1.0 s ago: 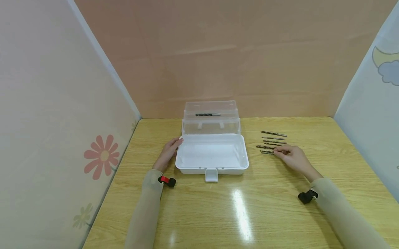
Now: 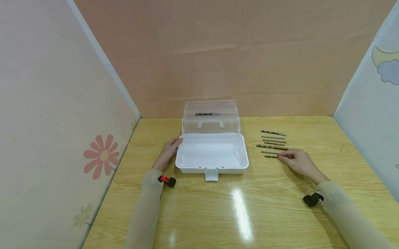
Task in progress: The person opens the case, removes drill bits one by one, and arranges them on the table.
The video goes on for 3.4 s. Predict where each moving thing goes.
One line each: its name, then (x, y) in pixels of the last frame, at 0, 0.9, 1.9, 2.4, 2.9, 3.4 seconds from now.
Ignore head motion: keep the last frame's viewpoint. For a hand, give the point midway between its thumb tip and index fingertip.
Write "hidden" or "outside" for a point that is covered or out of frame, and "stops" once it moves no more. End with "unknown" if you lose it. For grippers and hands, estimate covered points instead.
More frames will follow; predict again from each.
right hand: (283, 158) (284, 158) (276, 142) (266, 129) (251, 119) (236, 112)

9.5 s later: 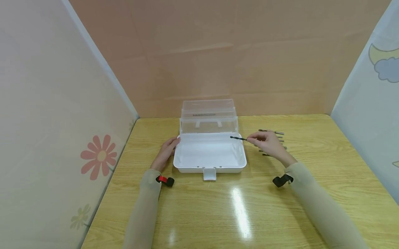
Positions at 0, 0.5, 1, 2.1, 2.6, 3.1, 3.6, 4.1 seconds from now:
long black twist drill bit: (241, 139) (255, 147) (267, 160) (272, 160) stops
right hand: (252, 140) (267, 148) (279, 160) (284, 162) (285, 161) (285, 155) (276, 141) (257, 127)

